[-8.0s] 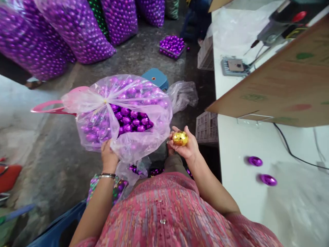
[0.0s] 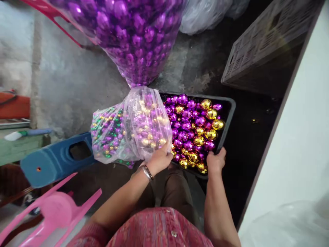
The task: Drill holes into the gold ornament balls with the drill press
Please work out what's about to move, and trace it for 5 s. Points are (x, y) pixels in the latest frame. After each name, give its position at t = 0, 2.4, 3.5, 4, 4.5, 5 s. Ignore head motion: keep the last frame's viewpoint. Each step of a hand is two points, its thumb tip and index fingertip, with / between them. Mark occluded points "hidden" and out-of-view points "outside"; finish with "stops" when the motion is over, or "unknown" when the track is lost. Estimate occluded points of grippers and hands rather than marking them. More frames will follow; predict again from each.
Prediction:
black crate of purple and gold ornaments: (186, 132) (165, 137) (162, 141) (167, 136) (166, 139) (170, 139)
clear plastic bag: (147, 123) (126, 127) (124, 126) (126, 118) (128, 119) (130, 119)
left hand: (171, 154)/(172, 141) (150, 155)/(155, 148) (151, 143)/(158, 142) (131, 152)/(130, 145) (134, 156)/(135, 155) (136, 155)/(139, 156)
right hand: (210, 147)/(219, 147) (176, 170)/(187, 163) (145, 109)/(143, 101) (163, 95)/(168, 91) (160, 93)/(165, 89) (170, 95)/(174, 92)

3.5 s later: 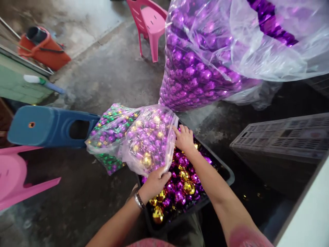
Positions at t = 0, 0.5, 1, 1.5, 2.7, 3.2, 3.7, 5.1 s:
black crate of purple and gold ornaments: (177, 175) (178, 169) (174, 171) (176, 172) (171, 171) (172, 170) (176, 173) (179, 163)
clear plastic bag: (150, 139) (150, 130) (149, 131) (149, 131) (147, 134) (150, 135) (150, 134) (137, 137)
left hand: (170, 173)/(173, 172) (135, 162)/(136, 154) (134, 168)/(134, 166) (137, 168)/(137, 170) (144, 170)/(143, 167) (144, 171)/(142, 170) (145, 170)/(142, 164) (145, 161)/(149, 159)
right hand: (174, 136)/(175, 127) (191, 132)/(196, 130) (188, 128)/(193, 127) (194, 134)/(197, 133) (178, 117)/(183, 116) unknown

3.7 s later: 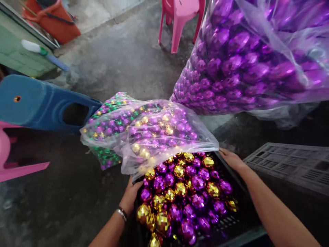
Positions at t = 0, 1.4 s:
black crate of purple and gold ornaments: (182, 192) (198, 192)
clear plastic bag: (157, 136) (144, 141)
left hand: (144, 180)/(141, 171) (150, 177)/(155, 173)
right hand: (217, 151)/(217, 149) (224, 234)/(214, 228)

